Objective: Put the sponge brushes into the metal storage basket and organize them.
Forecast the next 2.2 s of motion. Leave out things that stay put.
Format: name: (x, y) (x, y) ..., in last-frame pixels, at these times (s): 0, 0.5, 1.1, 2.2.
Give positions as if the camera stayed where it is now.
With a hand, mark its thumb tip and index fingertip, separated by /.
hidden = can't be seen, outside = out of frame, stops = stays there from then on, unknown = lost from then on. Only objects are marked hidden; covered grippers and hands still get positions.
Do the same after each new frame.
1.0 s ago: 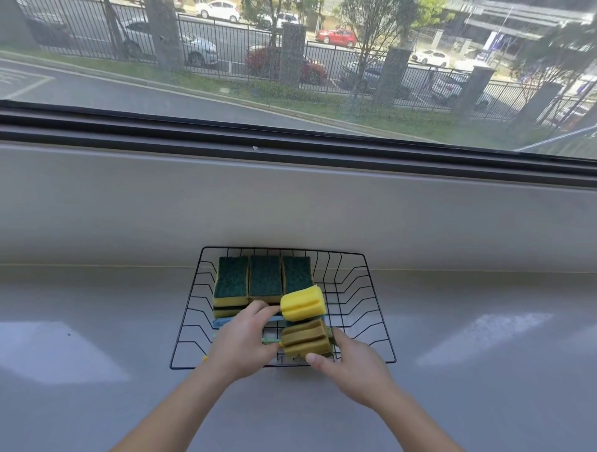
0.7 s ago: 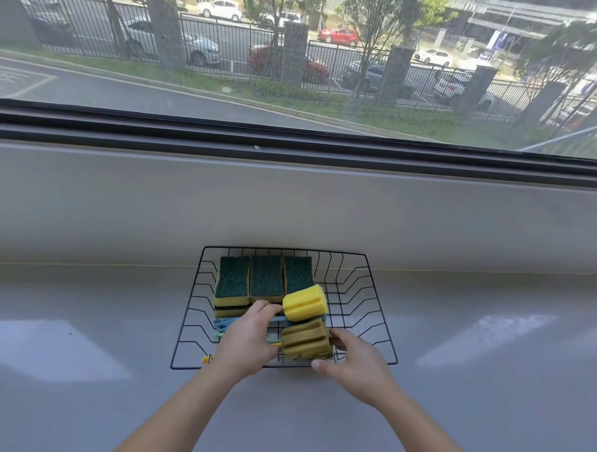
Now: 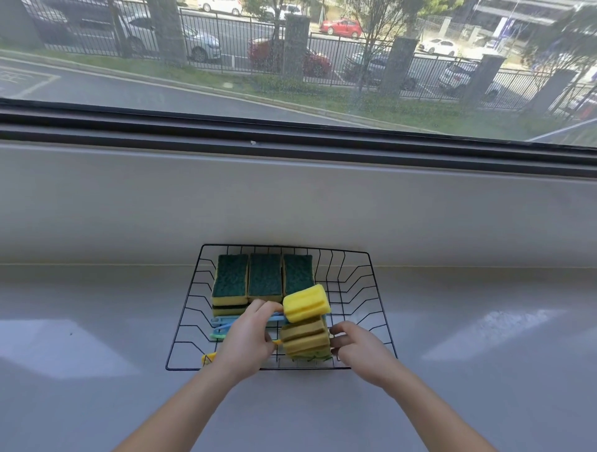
left hand: (270, 342)/(285, 313) (272, 345)/(286, 312) (271, 338)/(268, 326) (259, 330)/(265, 309)
right hand: (350, 356)/(332, 336) (345, 357)/(331, 330) (352, 335)/(340, 314) (333, 336)/(317, 306)

